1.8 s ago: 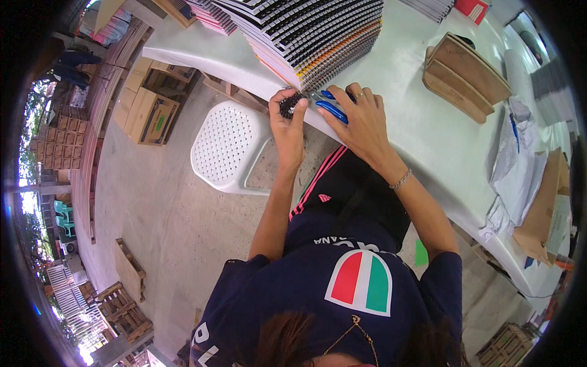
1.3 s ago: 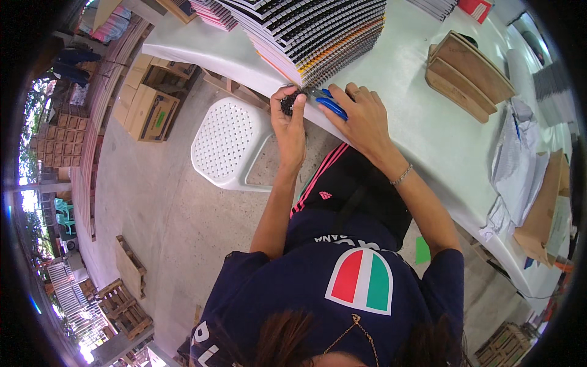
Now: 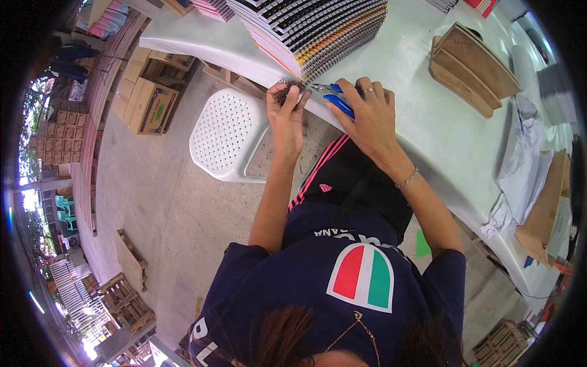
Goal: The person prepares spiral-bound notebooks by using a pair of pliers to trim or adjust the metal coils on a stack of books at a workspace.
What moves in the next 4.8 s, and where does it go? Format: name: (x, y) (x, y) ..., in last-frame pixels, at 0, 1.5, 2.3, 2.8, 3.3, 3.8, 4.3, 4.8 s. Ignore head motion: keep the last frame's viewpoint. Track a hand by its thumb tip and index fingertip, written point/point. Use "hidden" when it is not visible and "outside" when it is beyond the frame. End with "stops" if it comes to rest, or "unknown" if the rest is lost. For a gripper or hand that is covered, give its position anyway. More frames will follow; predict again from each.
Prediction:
blue-handled cutting pliers: (335, 95) (338, 94) (386, 81) (417, 75) (327, 29) (298, 29) (307, 34) (305, 47)
right hand: (331, 105)/(341, 85) (334, 102)/(343, 87) (405, 105)/(408, 82) (403, 85)/(424, 66) (320, 62)/(345, 7) (298, 58)/(311, 5) (302, 64)/(323, 16) (297, 76)/(317, 33)

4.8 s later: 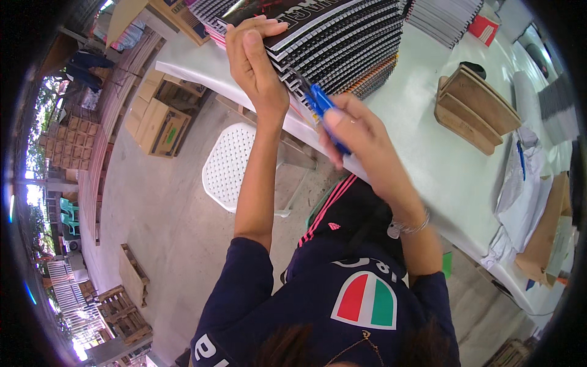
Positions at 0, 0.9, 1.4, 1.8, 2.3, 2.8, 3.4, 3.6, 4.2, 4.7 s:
blue-handled cutting pliers: (321, 104) (322, 110) (324, 109) (318, 117) (321, 113) (330, 117) (334, 120) (330, 123) (327, 126) (330, 128)
left hand: (246, 34)/(281, 27) (242, 35)/(274, 24) (244, 36)/(277, 26) (237, 37)/(270, 24) (236, 39)/(269, 23) (244, 37)/(275, 23) (240, 36)/(272, 23) (243, 35)/(276, 22) (238, 31)/(268, 20) (229, 32)/(261, 17)
right hand: (313, 133)/(332, 89) (319, 134)/(338, 92) (318, 134)/(338, 92) (311, 150)/(317, 116) (316, 135)/(335, 101) (324, 140)/(346, 100) (324, 142)/(339, 108) (324, 142)/(343, 106) (322, 144)/(342, 111) (322, 149)/(344, 118)

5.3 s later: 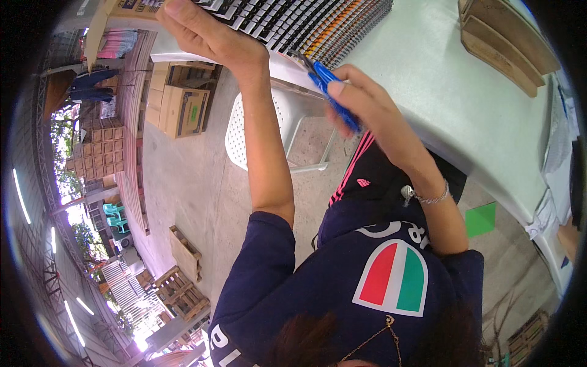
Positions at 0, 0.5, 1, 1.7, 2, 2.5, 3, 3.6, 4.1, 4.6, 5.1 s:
blue-handled cutting pliers: (327, 83) (325, 88) (333, 84) (340, 84) (334, 88) (339, 87) (346, 87) (345, 91) (332, 102) (341, 93) (340, 93)
left hand: (145, 30)/outside (161, 13)/outside (158, 15)/outside (159, 13)/outside (165, 10)/outside (163, 13)/outside (141, 24)/outside (158, 15)/outside stops
right hand: (325, 104)/(320, 92) (325, 105)/(340, 68) (329, 101)/(342, 69) (339, 110)/(350, 69) (331, 112)/(330, 100) (338, 110)/(351, 76) (342, 109)/(357, 75) (341, 111)/(354, 86) (334, 108)/(337, 107) (337, 113)/(352, 82) (331, 111)/(347, 87)

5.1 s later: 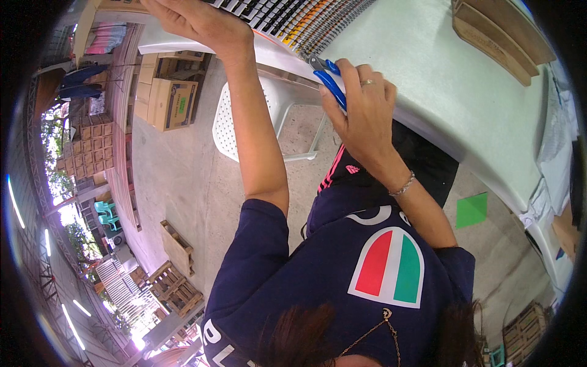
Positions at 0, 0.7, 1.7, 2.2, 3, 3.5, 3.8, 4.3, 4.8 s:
blue-handled cutting pliers: (328, 75) (333, 73) (337, 71) (330, 71) (342, 69) (340, 71) (333, 60) (342, 71) (323, 63)
left hand: outside (149, 1)/outside outside outside (131, 2)/outside outside outside outside outside
right hand: (319, 93)/(335, 70) (328, 90)/(342, 60) (332, 86)/(343, 58) (326, 83)/(340, 69) (338, 85)/(347, 58) (338, 84)/(348, 60) (334, 72)/(345, 61) (339, 85)/(352, 60) (324, 77)/(341, 69)

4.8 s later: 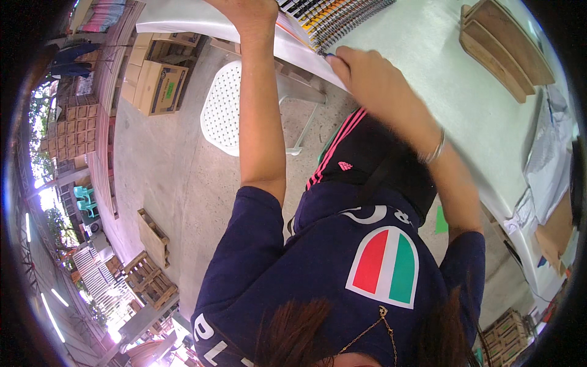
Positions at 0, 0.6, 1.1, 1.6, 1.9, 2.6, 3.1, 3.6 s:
blue-handled cutting pliers: (328, 56) (353, 65) (346, 64) (344, 66) (343, 67) (351, 62) (345, 64) (344, 65)
right hand: (329, 70)/(345, 64) (349, 76)/(366, 57) (341, 77)/(354, 55) (339, 77)/(354, 56) (340, 77)/(353, 58) (348, 72)/(364, 56) (340, 75)/(353, 56) (342, 74)/(351, 61)

